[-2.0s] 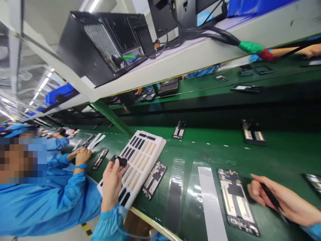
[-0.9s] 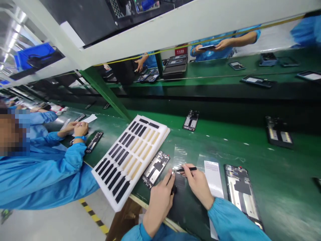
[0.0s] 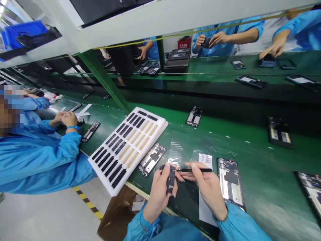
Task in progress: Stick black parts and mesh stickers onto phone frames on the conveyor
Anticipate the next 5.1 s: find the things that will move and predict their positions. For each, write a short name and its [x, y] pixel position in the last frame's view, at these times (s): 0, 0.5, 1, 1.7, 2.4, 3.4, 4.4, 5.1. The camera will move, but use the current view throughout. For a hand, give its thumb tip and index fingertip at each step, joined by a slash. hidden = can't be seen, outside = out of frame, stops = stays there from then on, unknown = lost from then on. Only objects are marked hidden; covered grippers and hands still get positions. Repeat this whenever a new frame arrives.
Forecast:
black tweezers: [195, 170] [196, 174] [222, 157] [223, 158] [229, 146] [226, 148] [227, 149] [227, 153]
small black plastic parts: [171, 179] [170, 177] [194, 174] [201, 175] [206, 156] [205, 148] [207, 148] [201, 166]
left hand: [169, 163]/[179, 170] [173, 167]/[178, 167] [185, 176]/[195, 167] [190, 173]/[203, 163] [196, 155]/[208, 146] [207, 140]/[209, 151] [212, 148]/[212, 152] [194, 165]/[202, 158]
right hand: [192, 165]/[184, 165] [193, 171]/[186, 169] [221, 150]/[215, 155] [222, 153]/[217, 158] [229, 139]/[222, 144] [228, 143]/[218, 146] [229, 144]/[218, 149] [225, 149]/[218, 154]

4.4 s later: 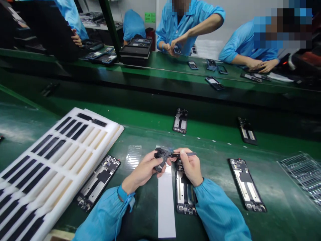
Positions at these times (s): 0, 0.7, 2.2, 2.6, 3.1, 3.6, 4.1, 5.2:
black tweezers: [181, 155] [182, 158] [178, 160] [182, 158] [195, 158] [193, 159] [201, 152] [200, 150]
small black plastic parts: [161, 158] [160, 176] [163, 180] [163, 180] [145, 175] [155, 186] hidden hidden
left hand: [166, 158]/[167, 162] [151, 178]/[160, 166] [148, 185]/[163, 168] [149, 184]/[162, 170] [148, 175]/[149, 168] [157, 189]/[158, 184] [177, 213]/[192, 204] [175, 204]/[193, 207]
right hand: [181, 150]/[174, 155] [179, 154]/[175, 159] [176, 158]/[169, 154] [179, 154]/[173, 150] [193, 153]/[186, 149] [192, 155]/[186, 156] [209, 147]/[199, 150] [200, 141]/[195, 147]

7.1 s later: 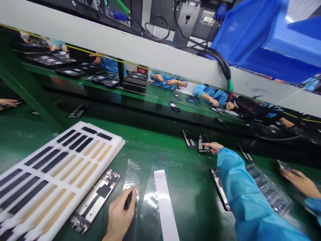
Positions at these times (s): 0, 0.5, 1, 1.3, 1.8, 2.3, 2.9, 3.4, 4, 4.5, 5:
black tweezers: hidden [193, 185] [183, 178] [156, 181] [150, 191] [157, 202] [156, 206] [153, 209] [176, 167] [172, 172] [173, 172]
small black plastic parts: [128, 199] [128, 199] [137, 203] [118, 227] [129, 229] [125, 217] [130, 220] [126, 220] [134, 202] [158, 199] [159, 198]
black phone frame with silver plate: [204, 143] [180, 189] [178, 204] stops
left hand: [134, 194]/[135, 191] [134, 192]/[133, 188] [138, 198]/[141, 192] [108, 232]/[124, 209] [118, 232]/[133, 203] [120, 205]/[133, 201] [126, 201]/[140, 206] [131, 208]/[137, 204] [139, 200]/[141, 192] [147, 199]/[158, 184] [147, 199]/[158, 183]
right hand: [201, 138]/[201, 138] [183, 185]/[190, 191] [193, 161]/[182, 174] [157, 174]/[153, 182] [147, 187]/[144, 191] [156, 196]/[148, 195] [154, 200]/[146, 199] [151, 206]/[143, 202] [175, 163]/[171, 167] [171, 168]/[168, 174] [171, 171]/[168, 176]

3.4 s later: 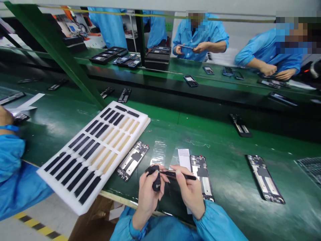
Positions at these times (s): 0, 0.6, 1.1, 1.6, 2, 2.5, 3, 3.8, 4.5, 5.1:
black tweezers: [178, 175] [202, 146] [198, 149] [198, 150] [197, 152] [197, 151] [197, 152] [197, 151] [210, 159] [214, 162]
small black plastic parts: [155, 178] [160, 168] [181, 170] [182, 170] [183, 170] [182, 170] [183, 170] [183, 170] [187, 166] [189, 168]
left hand: [159, 170]/[163, 169] [164, 167]/[166, 161] [171, 168]/[182, 158] [171, 168]/[182, 157] [172, 169]/[182, 158] [173, 169]/[181, 158] [175, 168]/[182, 159] [173, 168]/[182, 158] [192, 168]/[196, 168] [192, 169]/[197, 173]
right hand: [176, 173]/[168, 169] [201, 141]/[196, 145] [196, 145]/[192, 151] [197, 148]/[193, 153] [195, 151]/[190, 154] [196, 150]/[192, 154] [195, 150]/[191, 154] [195, 148]/[188, 150] [209, 156]/[199, 156] [213, 162]/[202, 162]

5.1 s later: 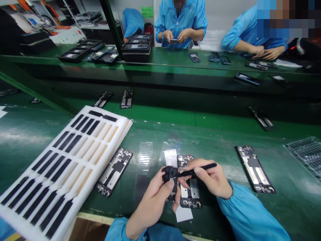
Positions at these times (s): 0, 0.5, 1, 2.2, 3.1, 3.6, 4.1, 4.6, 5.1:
black tweezers: [197, 170] [199, 133] [190, 136] [204, 148] [212, 158] [213, 162] [226, 169] [233, 180] [232, 179]
small black plastic parts: [171, 179] [158, 163] [171, 151] [173, 156] [181, 168] [181, 169] [180, 169] [183, 172] [184, 174]
left hand: [173, 180]/[181, 183] [162, 163]/[162, 156] [159, 153]/[172, 142] [176, 157]/[181, 158] [185, 170]/[196, 169] [185, 171]/[195, 174] [181, 168]/[193, 173] [183, 173]/[196, 179] [185, 175]/[196, 178]
right hand: [196, 169]/[184, 170] [203, 127]/[196, 131] [188, 133]/[184, 136] [203, 144]/[193, 144] [211, 154]/[200, 156] [212, 159]/[199, 160] [226, 171]/[211, 169] [228, 184]/[210, 179] [227, 184]/[210, 181]

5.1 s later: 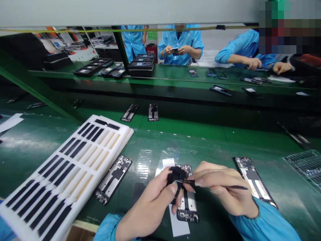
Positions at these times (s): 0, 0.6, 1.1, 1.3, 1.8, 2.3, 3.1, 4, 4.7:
black tweezers: [216, 184] [200, 167] [191, 165] [190, 165] [193, 166] [195, 172] [201, 183] [206, 198] [187, 206]
small black plastic parts: [177, 180] [174, 178] [171, 176] [170, 176] [165, 175] [167, 176] [168, 178] [172, 185] [172, 194]
left hand: [178, 181]/[189, 185] [176, 178]/[188, 184] [172, 178]/[183, 184] [172, 177]/[183, 184] [167, 176]/[175, 175] [169, 179]/[179, 178] [169, 179]/[178, 173] [173, 186]/[182, 181] [174, 196]/[185, 191]
right hand: [213, 189]/[196, 185] [200, 164]/[190, 166] [193, 158]/[184, 160] [193, 158]/[184, 160] [195, 160]/[186, 161] [197, 168]/[186, 167] [200, 182]/[188, 176] [205, 206]/[187, 196] [200, 227]/[185, 220]

